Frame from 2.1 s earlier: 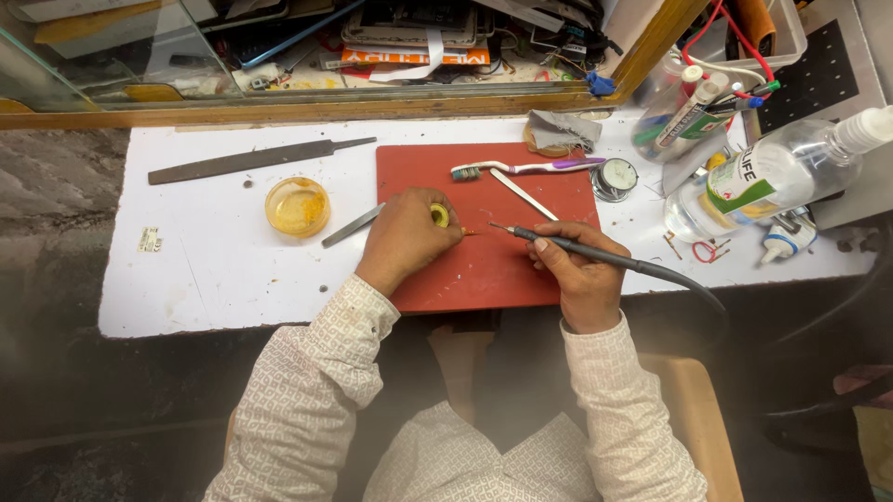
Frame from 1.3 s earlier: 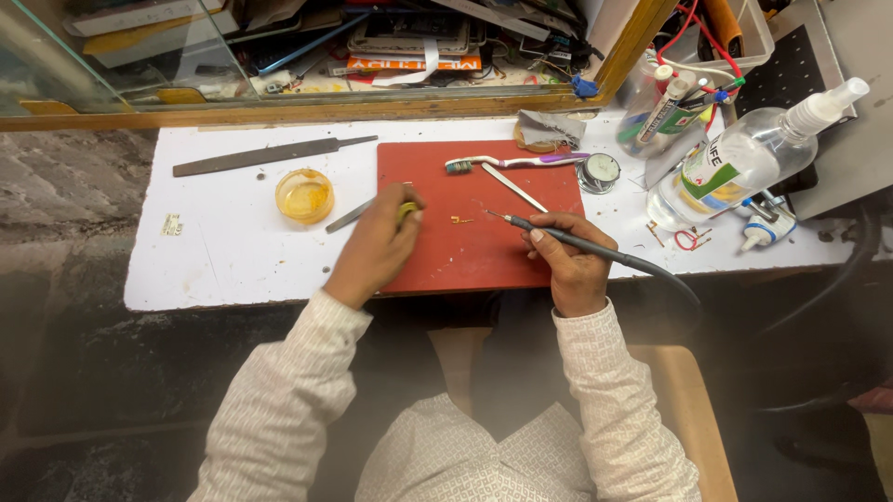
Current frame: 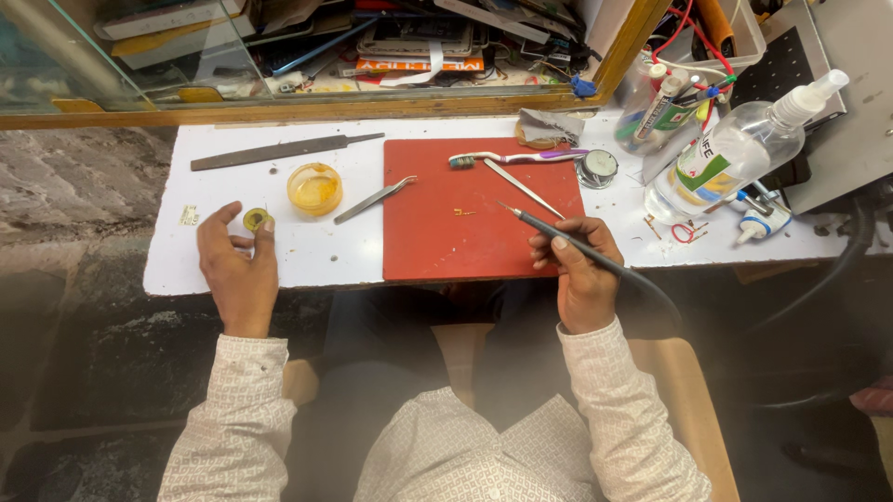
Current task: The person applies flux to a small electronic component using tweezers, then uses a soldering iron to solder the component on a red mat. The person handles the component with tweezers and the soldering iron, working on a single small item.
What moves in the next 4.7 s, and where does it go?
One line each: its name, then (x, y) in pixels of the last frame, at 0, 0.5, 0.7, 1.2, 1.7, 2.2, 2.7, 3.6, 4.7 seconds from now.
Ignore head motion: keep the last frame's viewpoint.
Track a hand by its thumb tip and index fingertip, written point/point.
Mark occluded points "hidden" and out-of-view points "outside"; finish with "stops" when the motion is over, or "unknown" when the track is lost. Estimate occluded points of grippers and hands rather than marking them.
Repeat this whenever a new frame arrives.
black soldering iron: (561, 237) (556, 214) (553, 219) (545, 222) (543, 219) (543, 220) (541, 226) (403, 169) (516, 187)
left hand: (270, 228)/(241, 209) (508, 281)/(512, 262) (559, 256)/(565, 214) (548, 241)/(544, 228) (551, 233)/(542, 221) (440, 206)/(435, 199) (464, 226)/(458, 202) (415, 183)/(404, 164) (506, 199)/(508, 199)
right hand: (560, 238)/(563, 227) (579, 226)/(570, 219) (575, 223)/(563, 225) (591, 216)/(556, 228) (566, 239)/(572, 211) (555, 237)/(564, 214) (549, 231)/(551, 219) (709, 312)/(702, 295) (753, 157)/(751, 142)

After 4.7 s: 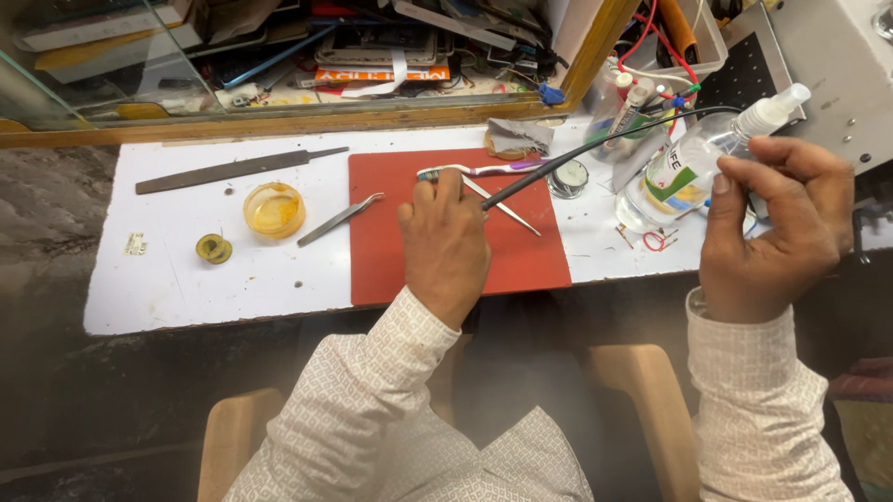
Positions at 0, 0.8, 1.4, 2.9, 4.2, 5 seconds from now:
black soldering iron: (481, 206) (502, 247) (480, 259) (468, 251) stops
tiny copper-colored component: (427, 228) (427, 228) (427, 228) (427, 228) hidden (417, 251)
left hand: (472, 219)/(474, 219) (477, 255)/(475, 259) (396, 255)/(393, 247) (393, 270)/(392, 270) (383, 255)/(395, 260) (394, 259)/(402, 260)
right hand: (717, 178)/(715, 164) (557, 268)/(554, 248) (496, 262)/(494, 246) (464, 249)/(465, 236) (426, 227)/(429, 219) (431, 244)/(427, 233)

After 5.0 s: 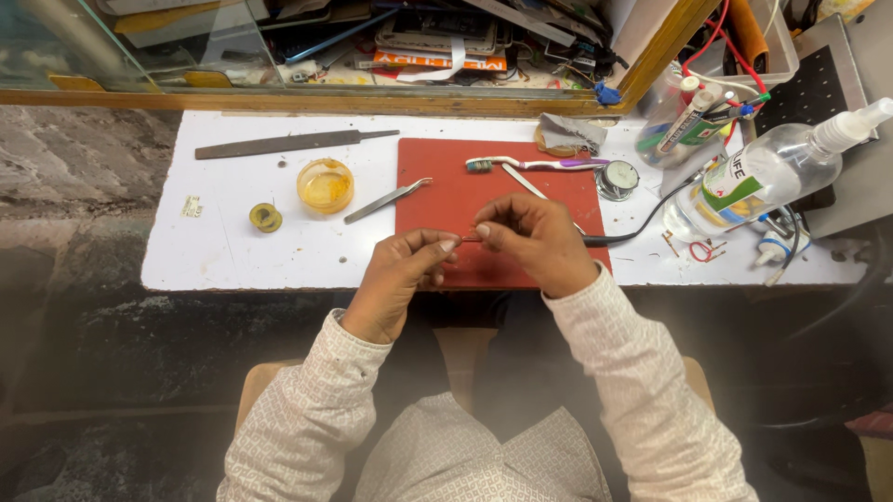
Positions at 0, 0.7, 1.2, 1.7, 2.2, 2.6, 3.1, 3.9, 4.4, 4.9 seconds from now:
tiny copper-colored component: (470, 238) (454, 236) (445, 236) (453, 238) (435, 264) (433, 265) (432, 266) (440, 259) (447, 273) (421, 271)
left hand: (448, 244)/(455, 246) (442, 231)/(446, 237) (436, 233)/(437, 244) (446, 239)/(447, 248) (433, 253)/(426, 254) (430, 252)/(421, 254) (428, 252)/(421, 256) (426, 253)/(433, 260) (438, 269)/(438, 267) (411, 266)/(412, 265)
right hand: (484, 233)/(481, 222) (461, 239)/(464, 227) (451, 240)/(450, 231) (460, 239)/(462, 239) (503, 279)/(504, 274) (522, 278)/(510, 265) (528, 270)/(521, 257) (450, 270)/(449, 256) (453, 270)/(462, 251) (401, 207)/(392, 197)

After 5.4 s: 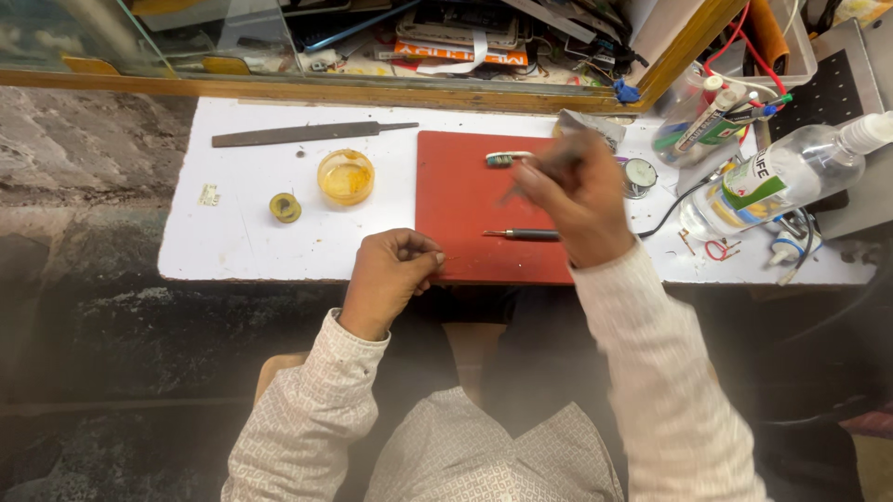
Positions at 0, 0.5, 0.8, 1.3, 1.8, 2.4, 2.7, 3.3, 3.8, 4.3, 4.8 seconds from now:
curved-tip metal tweezers: (547, 167) (529, 303) (511, 301) (500, 301) (499, 300) (411, 180) (379, 167) (514, 259) (414, 184) (430, 173) (424, 153)
right hand: (525, 177)/(551, 163) (515, 304)/(519, 288) (497, 303)/(504, 285) (487, 298)/(491, 286) (488, 297)/(488, 284) (400, 188)/(400, 172) (368, 174)/(366, 164) (504, 259)/(512, 242) (405, 188)/(404, 173) (420, 180)/(419, 168) (421, 145)/(423, 155)

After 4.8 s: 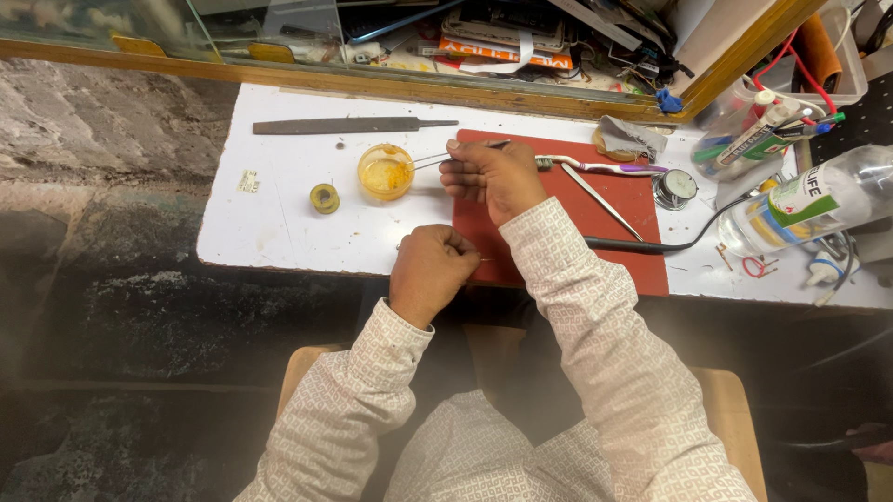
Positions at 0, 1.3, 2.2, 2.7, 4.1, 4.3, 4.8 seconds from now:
curved-tip metal tweezers: (458, 153) (477, 137) (435, 165) (500, 184) (533, 293) stops
right hand: (455, 145)/(454, 155) (474, 123)/(472, 140) (428, 169)/(426, 157) (502, 192)/(502, 171) (523, 292)/(526, 283) stops

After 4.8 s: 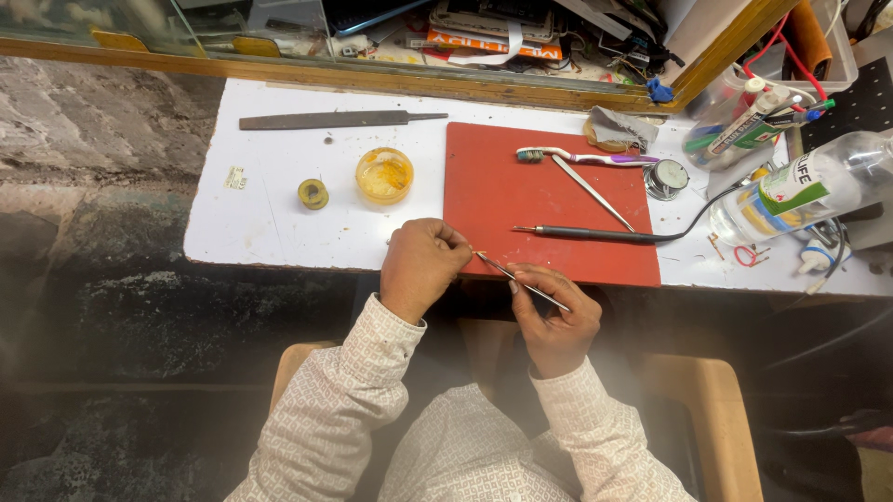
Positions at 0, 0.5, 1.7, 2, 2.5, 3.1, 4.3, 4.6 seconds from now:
curved-tip metal tweezers: (525, 283) (545, 287) (634, 291) (629, 291) (623, 290) (622, 289) stops
tiny copper-colored component: (479, 252) (478, 252) (509, 228) stops
left hand: (466, 247)/(459, 251) (466, 248)/(461, 253) (500, 221)/(494, 217) (502, 222)/(496, 221) (503, 225)/(501, 220) (507, 230)/(505, 222) (508, 228)/(507, 224) (500, 227)/(501, 224)
right hand: (516, 283)/(518, 274) (534, 287)/(540, 277) (625, 286)/(625, 275) (621, 286)/(623, 277) (618, 286)/(619, 277) (613, 284)/(614, 277) (601, 283)/(608, 271) (597, 282)/(605, 269)

